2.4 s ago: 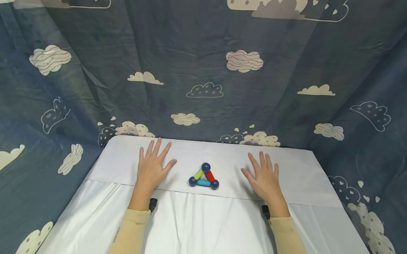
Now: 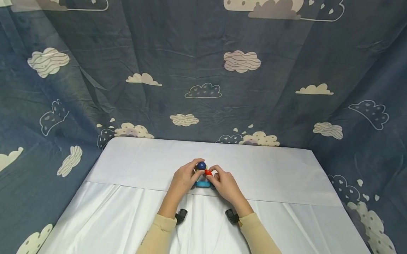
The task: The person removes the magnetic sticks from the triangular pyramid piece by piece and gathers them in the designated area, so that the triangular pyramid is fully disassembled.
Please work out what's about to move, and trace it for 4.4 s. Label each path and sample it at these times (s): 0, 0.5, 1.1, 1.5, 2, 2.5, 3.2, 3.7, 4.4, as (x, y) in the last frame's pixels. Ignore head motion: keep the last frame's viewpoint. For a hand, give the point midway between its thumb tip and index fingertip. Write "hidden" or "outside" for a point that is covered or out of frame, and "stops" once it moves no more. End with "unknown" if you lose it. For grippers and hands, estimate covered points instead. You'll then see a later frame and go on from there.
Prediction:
magnetic stick-and-ball structure: (204, 180) (203, 178) (203, 178) (203, 179) (204, 180) (206, 181) (209, 185) stops
dark blue magnetic ball: (202, 166) (191, 163) (182, 163) (181, 167) (181, 168) (183, 170) (189, 175) stops
yellow-green magnetic stick: hidden (192, 176) (187, 175) (186, 176) (186, 177) (188, 179) (195, 182) stops
red magnetic stick: hidden (198, 166) (192, 166) (192, 168) (191, 170) (194, 170) (200, 173) stops
left hand: (210, 165) (200, 161) (190, 161) (189, 164) (188, 166) (190, 167) (200, 176) (203, 179) (203, 179)
right hand: (213, 173) (221, 174) (231, 185) (232, 191) (232, 192) (231, 178) (209, 169) (204, 173) (205, 172)

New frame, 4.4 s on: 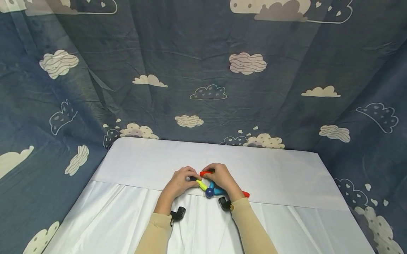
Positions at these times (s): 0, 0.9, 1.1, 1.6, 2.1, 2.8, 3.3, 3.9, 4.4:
magnetic stick-and-ball structure: (214, 188) (217, 183) (218, 181) (218, 176) (220, 171) stops
dark blue magnetic ball: (193, 179) (193, 180) (193, 179) (194, 178) (195, 178) (196, 178) (194, 177) (194, 176) (185, 167)
left hand: (207, 180) (208, 182) (208, 181) (209, 179) (210, 178) (206, 178) (203, 177) (203, 175) (193, 165)
right hand: (209, 173) (215, 165) (218, 163) (220, 167) (215, 178) stops

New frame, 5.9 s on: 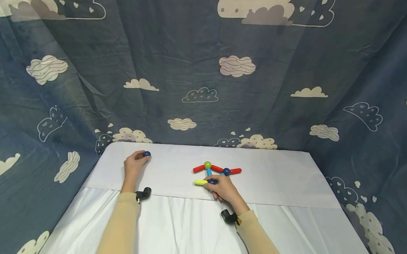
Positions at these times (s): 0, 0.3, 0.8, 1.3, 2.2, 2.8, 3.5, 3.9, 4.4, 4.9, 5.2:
yellow-green magnetic stick: (201, 183) (201, 182) (201, 182) (201, 182) (201, 181) (200, 181) (199, 181) (196, 169) (189, 148) (188, 147) (188, 152)
left hand: (153, 153) (154, 155) (153, 154) (164, 150) (207, 179) (206, 180) (205, 179) (202, 168) (193, 148) (192, 146) (192, 151)

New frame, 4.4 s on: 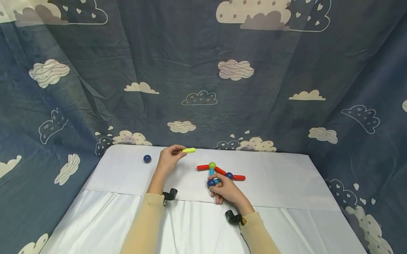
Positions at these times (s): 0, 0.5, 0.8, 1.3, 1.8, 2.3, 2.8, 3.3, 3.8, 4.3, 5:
magnetic stick-and-ball structure: (218, 175) (218, 174) (218, 174) (217, 174) (217, 174) (217, 175) (215, 176) (214, 180) (213, 182) (214, 186) (215, 194)
red magnetic stick: (203, 167) (203, 167) (203, 167) (203, 167) (203, 167) (202, 168) (200, 171) (198, 175) (198, 178) stops
lime green magnetic ball: (212, 166) (212, 166) (212, 165) (212, 165) (212, 165) (211, 165) (209, 168) (207, 171) (208, 175) (208, 174) (210, 180)
left hand: (192, 150) (191, 148) (192, 153) (193, 155) (193, 153) (192, 154) (198, 166) (202, 174) (203, 177) stops
right hand: (214, 183) (214, 183) (214, 183) (214, 183) (214, 183) (214, 183) (214, 186) (213, 191) (217, 177) (214, 170) (214, 179)

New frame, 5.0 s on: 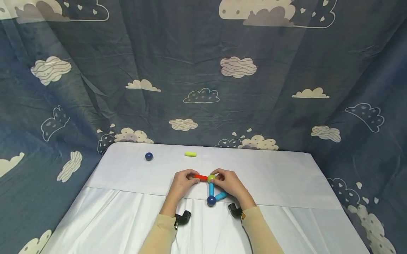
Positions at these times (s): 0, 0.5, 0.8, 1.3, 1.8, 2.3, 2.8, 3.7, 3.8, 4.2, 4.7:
red magnetic stick: (201, 178) (197, 173) (197, 169) (192, 152) (191, 157) stops
left hand: (205, 176) (202, 173) (202, 168) (196, 151) (194, 155) (193, 156) (192, 156) (208, 176) (210, 177) (212, 179) (212, 181)

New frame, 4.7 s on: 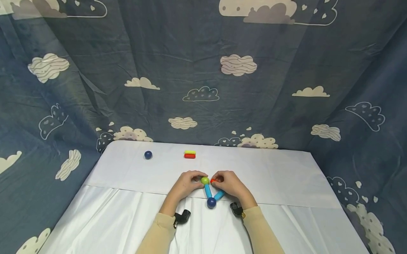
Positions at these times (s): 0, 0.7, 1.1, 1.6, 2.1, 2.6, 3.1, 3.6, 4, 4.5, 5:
magnetic stick-and-ball structure: (215, 193) (220, 189) (221, 188) (221, 184) (223, 177) (221, 172) stops
lime green magnetic ball: (205, 181) (202, 182) (202, 184) (201, 181) (200, 182) (200, 180) (200, 181) (200, 180) (198, 178) (196, 174) (178, 160)
left hand: (212, 179) (212, 181) (213, 184) (211, 182) (211, 181) (211, 181) (210, 180) (209, 179) (208, 178) (204, 174) (185, 158)
right hand: (217, 181) (223, 175) (222, 172) (222, 171) (219, 188) (221, 183) stops

